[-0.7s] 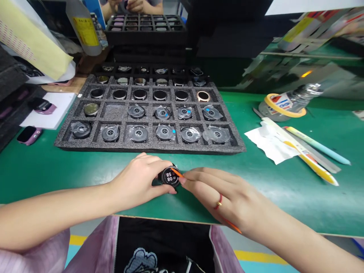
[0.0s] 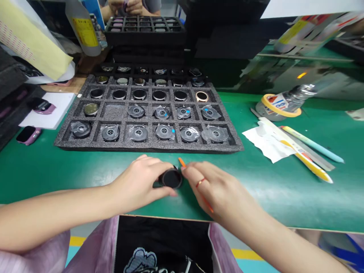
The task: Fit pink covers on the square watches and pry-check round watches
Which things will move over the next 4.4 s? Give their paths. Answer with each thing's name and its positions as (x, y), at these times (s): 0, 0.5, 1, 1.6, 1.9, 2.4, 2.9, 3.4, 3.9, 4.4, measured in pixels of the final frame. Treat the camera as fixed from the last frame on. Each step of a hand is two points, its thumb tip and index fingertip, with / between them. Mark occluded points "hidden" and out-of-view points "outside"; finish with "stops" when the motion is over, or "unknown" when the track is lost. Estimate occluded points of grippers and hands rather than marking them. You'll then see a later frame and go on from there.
round black smartwatch: (172, 179) (174, 186) (178, 191) (173, 182) (174, 182) (174, 181) (173, 181) (173, 183) (171, 177) (170, 175)
orange pry tool: (197, 186) (213, 219) (214, 220) (222, 228) (205, 233) (209, 231) (208, 219) (222, 219) (278, 176) (353, 157)
yellow and white toothbrush: (300, 154) (300, 154) (300, 154) (300, 154) (300, 154) (300, 154) (300, 154) (300, 154) (300, 154) (323, 141)
left hand: (179, 196)/(174, 177) (181, 203)/(177, 178) (181, 207)/(178, 183) (178, 196)/(173, 175) (178, 198)/(173, 175) (178, 197)/(173, 174) (179, 197)/(173, 175) (178, 197)/(173, 174) (171, 186)/(174, 172) (168, 188)/(176, 169)
right hand: (196, 182)/(190, 191) (199, 200)/(186, 205) (205, 200)/(192, 206) (201, 205)/(196, 205) (195, 208)/(186, 209) (195, 207)/(189, 210) (197, 201)/(187, 204) (198, 192)/(192, 201) (259, 161)/(246, 151) (319, 142)/(314, 156)

